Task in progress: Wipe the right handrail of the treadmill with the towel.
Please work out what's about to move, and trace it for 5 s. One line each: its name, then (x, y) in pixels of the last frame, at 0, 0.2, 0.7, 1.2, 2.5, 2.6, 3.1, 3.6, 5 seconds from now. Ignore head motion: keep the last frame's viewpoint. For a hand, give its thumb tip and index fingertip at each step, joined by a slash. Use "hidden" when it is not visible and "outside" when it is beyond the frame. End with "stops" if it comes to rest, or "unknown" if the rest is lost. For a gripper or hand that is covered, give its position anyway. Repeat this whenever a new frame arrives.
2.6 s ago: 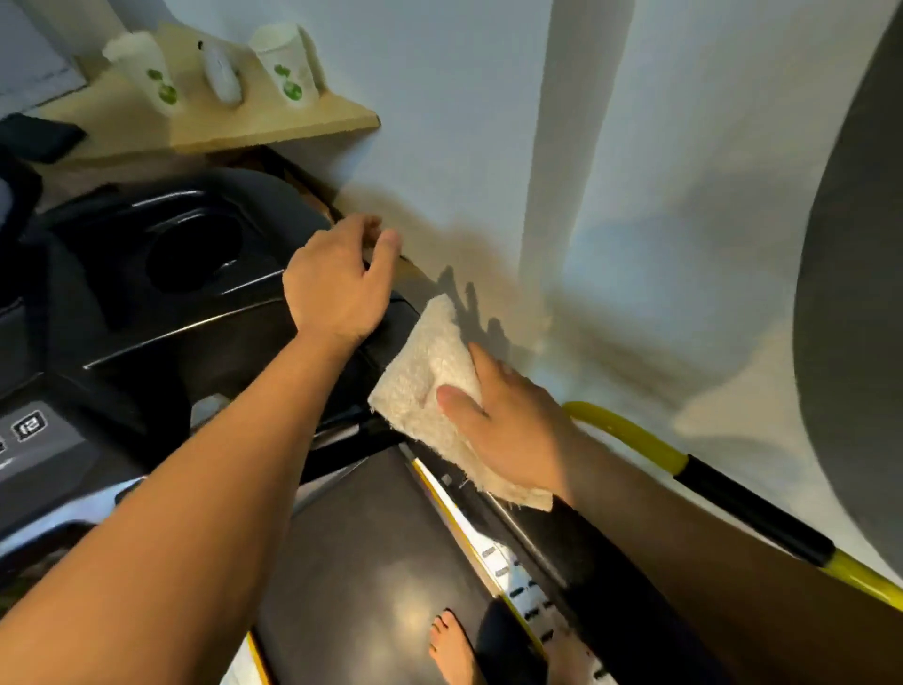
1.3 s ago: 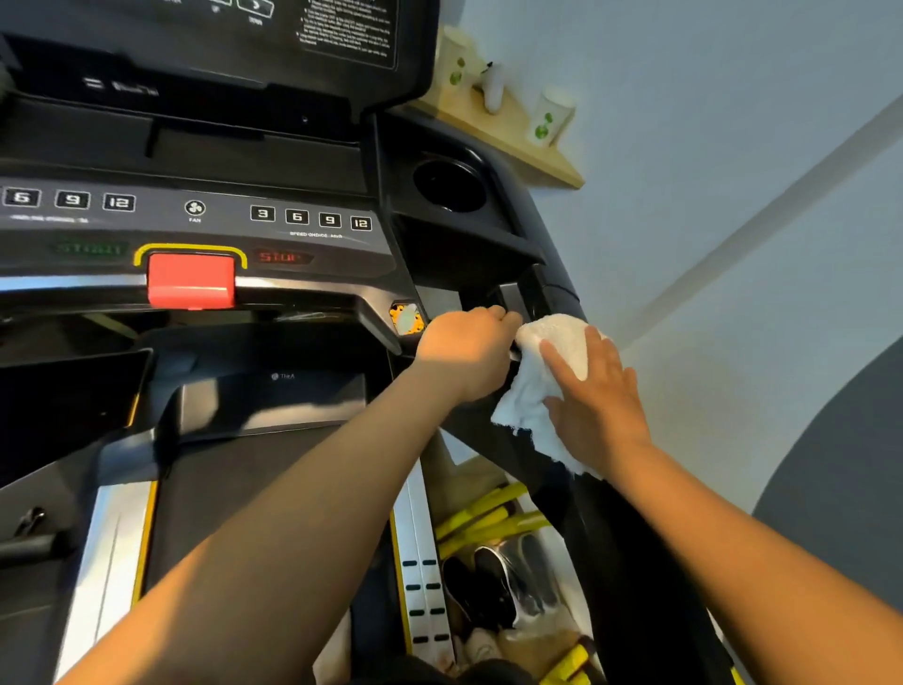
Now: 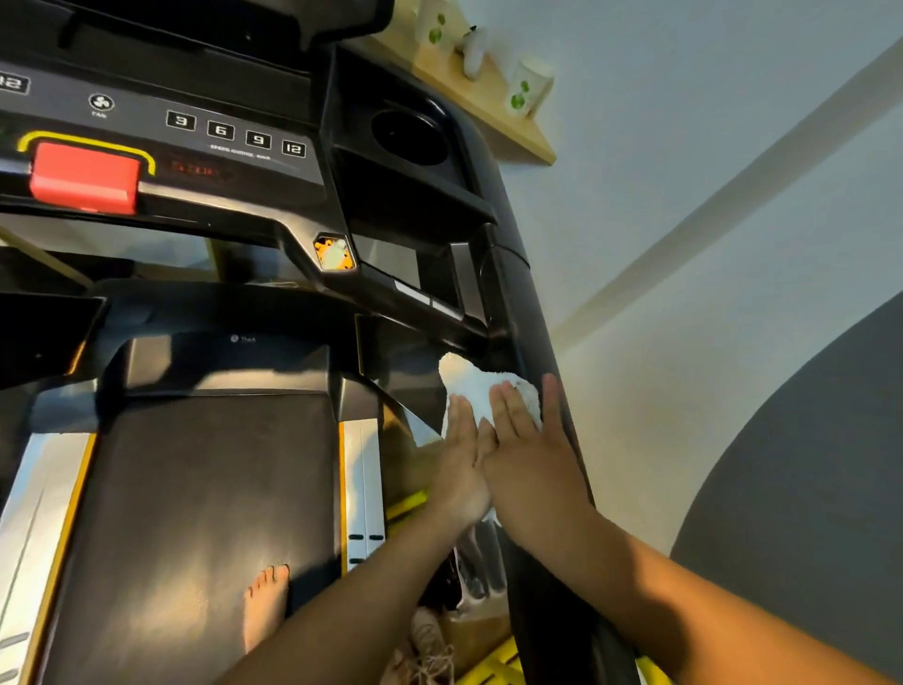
white towel: (484, 398) (473, 389) (457, 382) (507, 420) (531, 355) (531, 354) (527, 337) (531, 375) (557, 447)
left hand: (507, 431)/(474, 398) (492, 410)/(466, 372) (457, 401)/(439, 361) (508, 438)/(492, 385) (512, 379)/(528, 360) (520, 376)/(535, 349) (510, 376)/(538, 323) (518, 409)/(537, 358) (569, 460)/(560, 401)
right hand: (479, 433)/(497, 380) (472, 440)/(470, 394) (448, 448)/(444, 387) (510, 464)/(531, 424) (539, 370)/(532, 366) (550, 358)/(538, 348) (512, 359)/(543, 315) (519, 400)/(555, 350) (578, 447)/(568, 402)

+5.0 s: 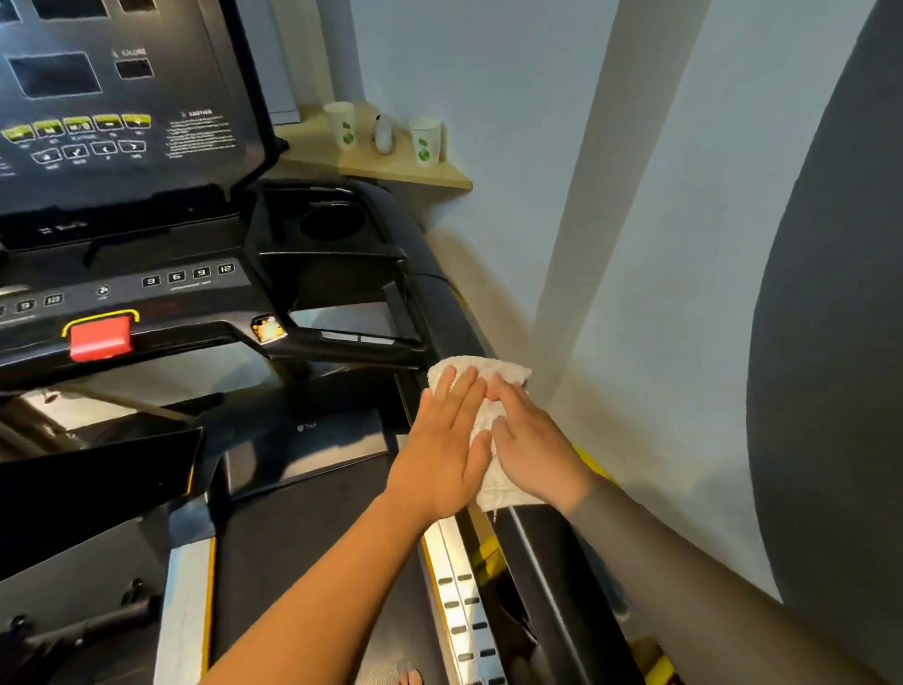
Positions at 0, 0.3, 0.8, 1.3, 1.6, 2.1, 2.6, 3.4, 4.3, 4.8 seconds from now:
white towel: (484, 421) (444, 335) (436, 323) (484, 417) (518, 475) (533, 469) (543, 449) (556, 488) (603, 596) (646, 656)
left hand: (487, 427)/(480, 382) (445, 336)/(445, 307) (441, 323)/(432, 291) (494, 428)/(474, 380) (534, 503)/(506, 441) (557, 496)/(535, 436) (608, 506)/(571, 482) (596, 541)/(553, 540) outside outside
right hand: (501, 416)/(488, 380) (446, 338)/(450, 303) (451, 317)/(444, 289) (499, 415)/(483, 375) (528, 477)/(511, 433) (542, 473)/(526, 431) (562, 525)/(548, 499) (557, 528)/(541, 542) outside/(598, 641) unknown

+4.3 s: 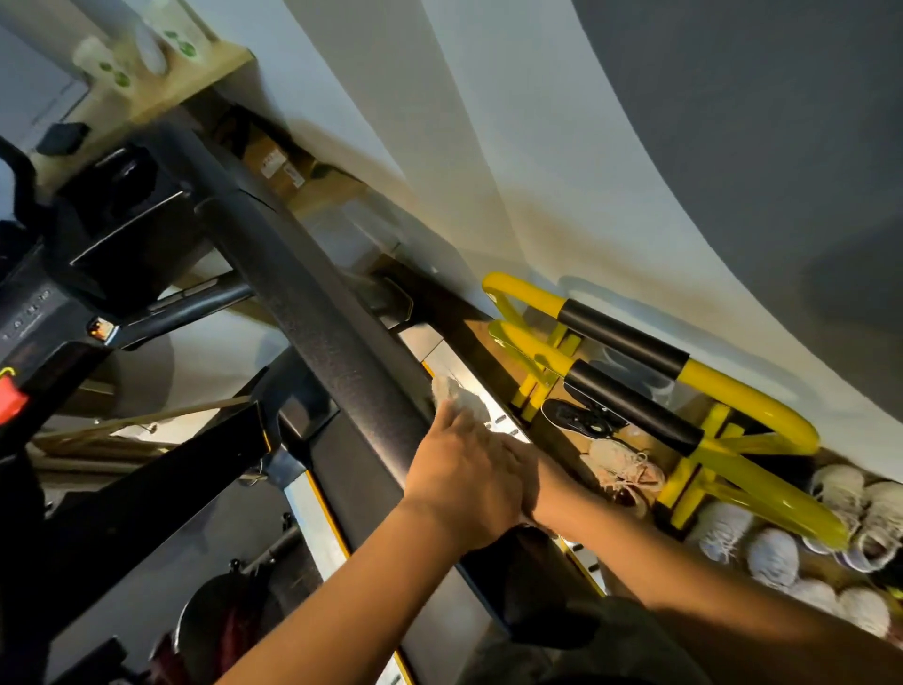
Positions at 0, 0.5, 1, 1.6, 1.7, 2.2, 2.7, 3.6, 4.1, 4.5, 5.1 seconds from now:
white towel: (463, 412) (490, 447) (534, 521) (377, 459) (380, 468) (400, 492) (375, 474) (376, 400) (486, 560) (467, 550) (466, 540)
left hand: (513, 485)/(481, 481) (551, 517)/(514, 502) (574, 652)/(560, 558) (420, 538)/(386, 471) (406, 540)/(386, 476) (398, 525)/(416, 496) (360, 432)/(400, 408) (342, 375)/(327, 368) (461, 522)/(524, 516) (449, 539)/(415, 495) (495, 534)/(407, 501)

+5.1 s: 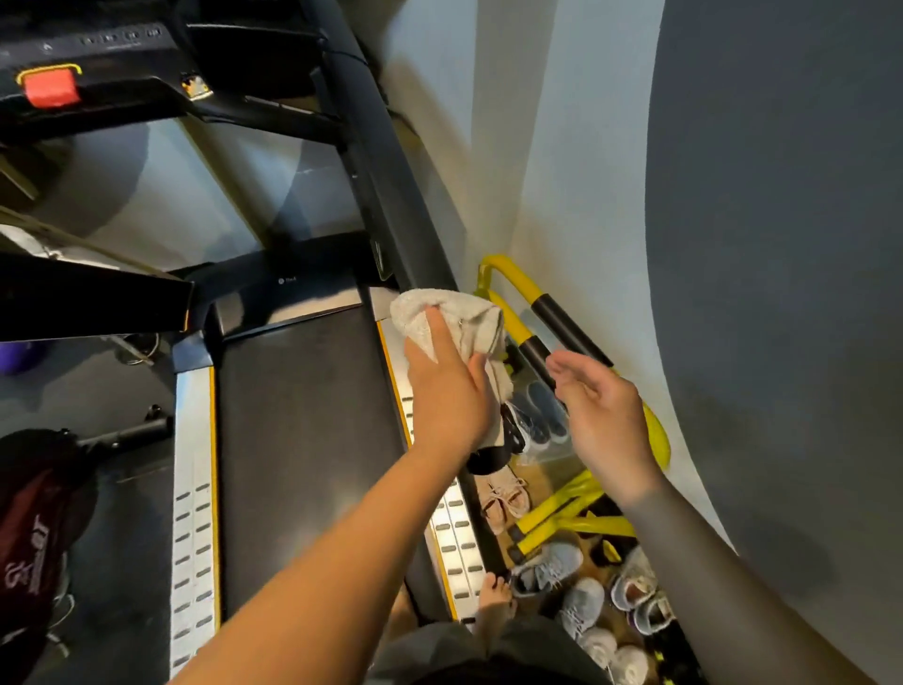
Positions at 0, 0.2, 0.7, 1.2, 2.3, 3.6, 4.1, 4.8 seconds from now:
white towel: (456, 346) (474, 432) (442, 420) (460, 386) (414, 272) (356, 112) (382, 189) (407, 239)
left hand: (479, 348)/(427, 301) (503, 471)/(471, 422) (433, 373)/(461, 392) (480, 390)/(469, 360) (354, 334)/(349, 302) (330, 201)/(333, 194) (351, 208)/(352, 191) (420, 248)/(411, 207)
right hand: (560, 371)/(549, 347) (535, 398)/(521, 373) (535, 426)/(523, 415) (563, 409)/(548, 392) (403, 295)/(398, 236) (342, 106)/(353, 68) (368, 222)/(378, 160) (405, 269)/(411, 216)

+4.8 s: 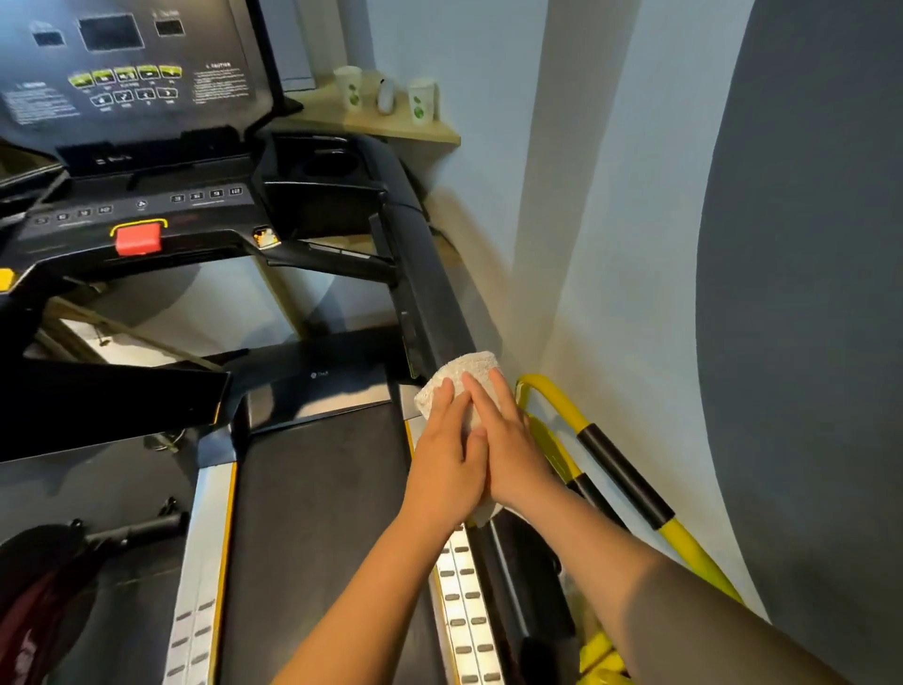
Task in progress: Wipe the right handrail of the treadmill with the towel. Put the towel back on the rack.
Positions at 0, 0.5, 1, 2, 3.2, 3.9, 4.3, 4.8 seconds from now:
white towel: (463, 403) (491, 455) (549, 560) (465, 489) (505, 388) (437, 597) (169, 652) outside
left hand: (479, 419)/(469, 374) (491, 477)/(485, 438) (473, 515)/(488, 480) (297, 572)/(309, 543) (468, 459)/(440, 435) (448, 630)/(460, 572) (123, 647)/(200, 604) outside
right hand: (458, 429)/(466, 374) (484, 468)/(505, 410) (557, 548)/(551, 549) (448, 545)/(448, 500) (489, 392)/(505, 388) (441, 651)/(453, 578) outside/(190, 591) outside

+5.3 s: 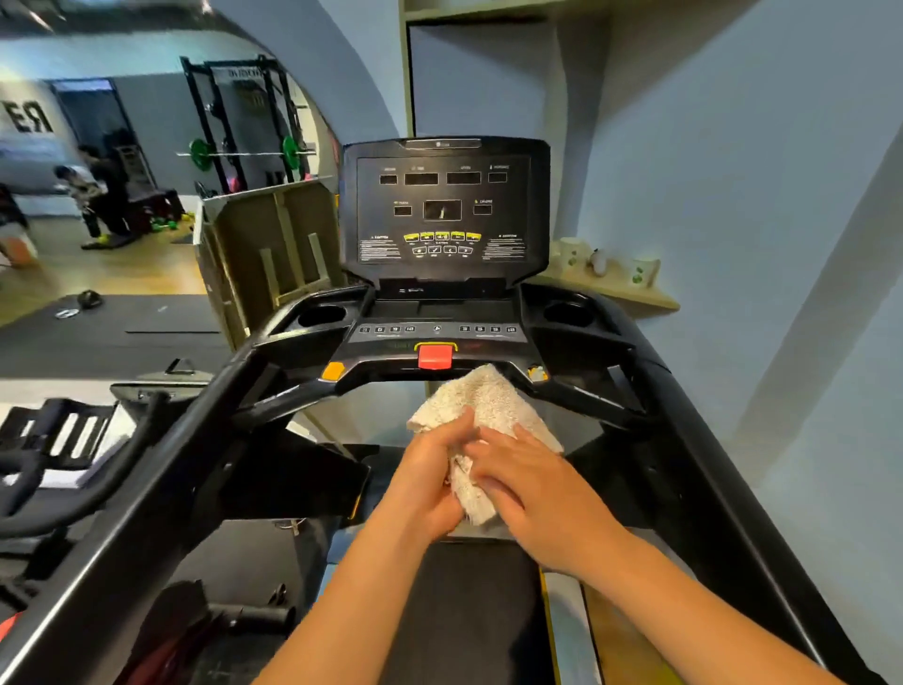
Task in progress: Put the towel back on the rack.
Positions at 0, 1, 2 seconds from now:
white towel: (484, 424) (565, 102) outside
left hand: (476, 416)/(502, 427) (532, 98)/(543, 87) outside
right hand: (477, 483)/(462, 482) (589, 104)/(593, 78) outside

